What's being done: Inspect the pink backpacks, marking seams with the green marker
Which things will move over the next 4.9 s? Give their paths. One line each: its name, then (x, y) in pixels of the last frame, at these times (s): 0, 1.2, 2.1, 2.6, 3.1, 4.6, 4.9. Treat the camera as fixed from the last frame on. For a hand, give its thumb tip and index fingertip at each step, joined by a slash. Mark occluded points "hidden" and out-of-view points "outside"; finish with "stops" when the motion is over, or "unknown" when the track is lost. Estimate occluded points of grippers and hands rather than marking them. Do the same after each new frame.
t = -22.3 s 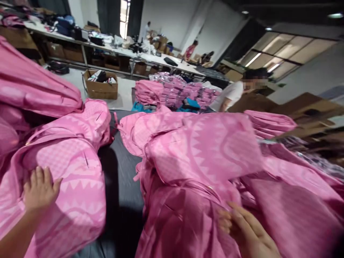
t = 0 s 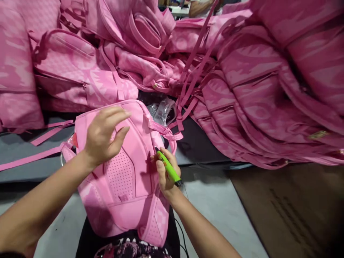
pink backpack: (123, 172) (127, 167) (125, 166) (126, 165) (126, 160) (145, 202) (148, 202)
green marker: (169, 168) (173, 158) (170, 153) (168, 151) (171, 150) (156, 186) (167, 188)
left hand: (132, 132)/(131, 116) (150, 148)/(147, 150) (149, 146)/(147, 149) (150, 145)/(147, 149) (152, 147)/(149, 145) (141, 149)/(143, 130) (144, 153)/(153, 128)
right hand: (157, 162)/(160, 149) (160, 151)/(158, 150) (158, 146)/(157, 149) (156, 146)/(156, 147) (157, 146)/(156, 146) (146, 175)/(144, 164) (151, 178)/(150, 167)

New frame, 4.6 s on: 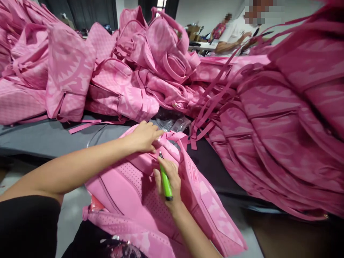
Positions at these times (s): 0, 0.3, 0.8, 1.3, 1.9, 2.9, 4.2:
pink backpack: (150, 197) (154, 197) (154, 195) (154, 191) (152, 185) (150, 182) (150, 181)
green marker: (166, 181) (174, 186) (178, 174) (171, 164) (168, 163) (163, 162) (164, 164)
left hand: (156, 151)/(161, 135) (158, 155)/(170, 135) (155, 154)/(169, 136) (156, 149)/(166, 136) (157, 146)/(165, 135) (157, 142)/(165, 134) (149, 158)/(166, 134)
right hand: (157, 171)/(158, 160) (161, 175)/(162, 165) (169, 167)/(166, 162) (159, 159)/(158, 160) (160, 161)/(157, 158) (158, 159)/(154, 156) (159, 161)/(155, 161)

